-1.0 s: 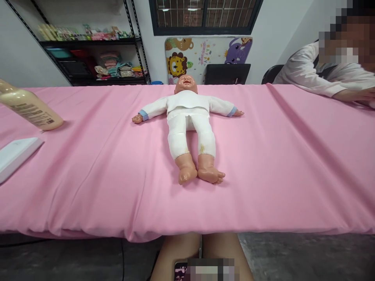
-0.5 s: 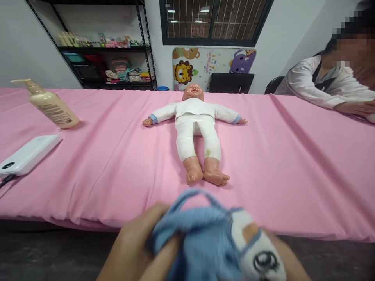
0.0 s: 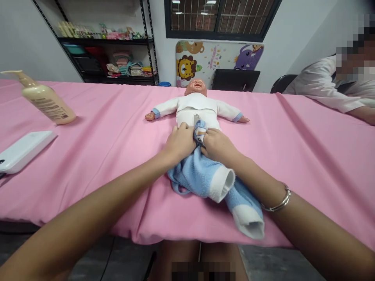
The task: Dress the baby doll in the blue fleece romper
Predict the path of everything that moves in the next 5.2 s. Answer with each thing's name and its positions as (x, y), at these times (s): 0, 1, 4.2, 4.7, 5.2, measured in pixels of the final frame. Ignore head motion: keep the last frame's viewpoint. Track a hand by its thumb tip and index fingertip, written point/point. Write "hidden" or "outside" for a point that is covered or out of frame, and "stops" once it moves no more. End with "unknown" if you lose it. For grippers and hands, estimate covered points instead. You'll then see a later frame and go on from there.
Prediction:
blue fleece romper: (205, 173) (202, 169) (194, 153) (194, 153) (189, 150)
left hand: (190, 138)/(192, 136) (199, 138)/(193, 137) (185, 121)/(185, 126) (183, 119)/(182, 122) (178, 119)/(168, 119)

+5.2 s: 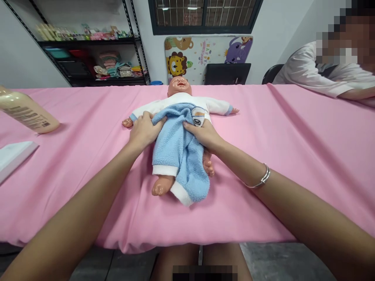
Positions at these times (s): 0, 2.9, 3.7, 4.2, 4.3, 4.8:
blue fleece romper: (180, 148) (186, 156) (191, 143) (187, 143) (186, 142) (183, 142)
baby doll: (182, 113) (181, 115) (182, 119) stops
left hand: (166, 118)/(156, 118) (192, 125)/(192, 123) (195, 129)/(196, 122) (185, 118)/(177, 106) (184, 121)/(173, 112) (168, 122)/(170, 123)

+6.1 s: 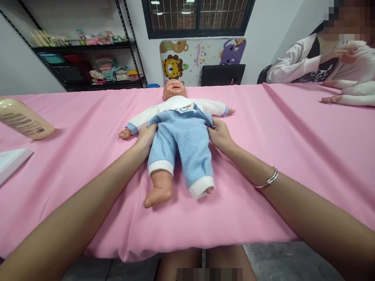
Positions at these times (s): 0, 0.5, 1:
blue fleece romper: (182, 140) (187, 136) (189, 136)
right hand: (206, 129)/(201, 125) (207, 113)/(205, 115) (203, 122)/(203, 120)

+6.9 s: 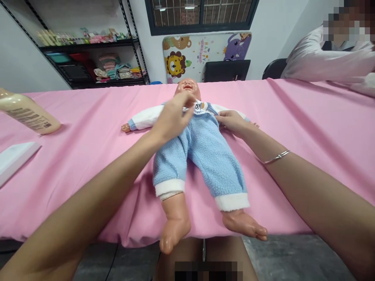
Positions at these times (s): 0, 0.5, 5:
blue fleece romper: (196, 142) (201, 142) (190, 136)
left hand: (189, 108)/(196, 103) (207, 107)/(213, 105) (165, 102)/(160, 113)
right hand: (210, 119)/(216, 121) (216, 110)/(218, 104) (214, 105)/(216, 117)

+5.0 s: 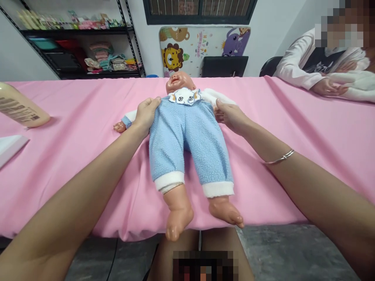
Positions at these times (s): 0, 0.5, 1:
left hand: (162, 97)/(157, 108) (168, 115)/(163, 113) (171, 114)/(172, 113)
right hand: (212, 102)/(213, 114) (213, 104)/(220, 111) (200, 111)/(208, 116)

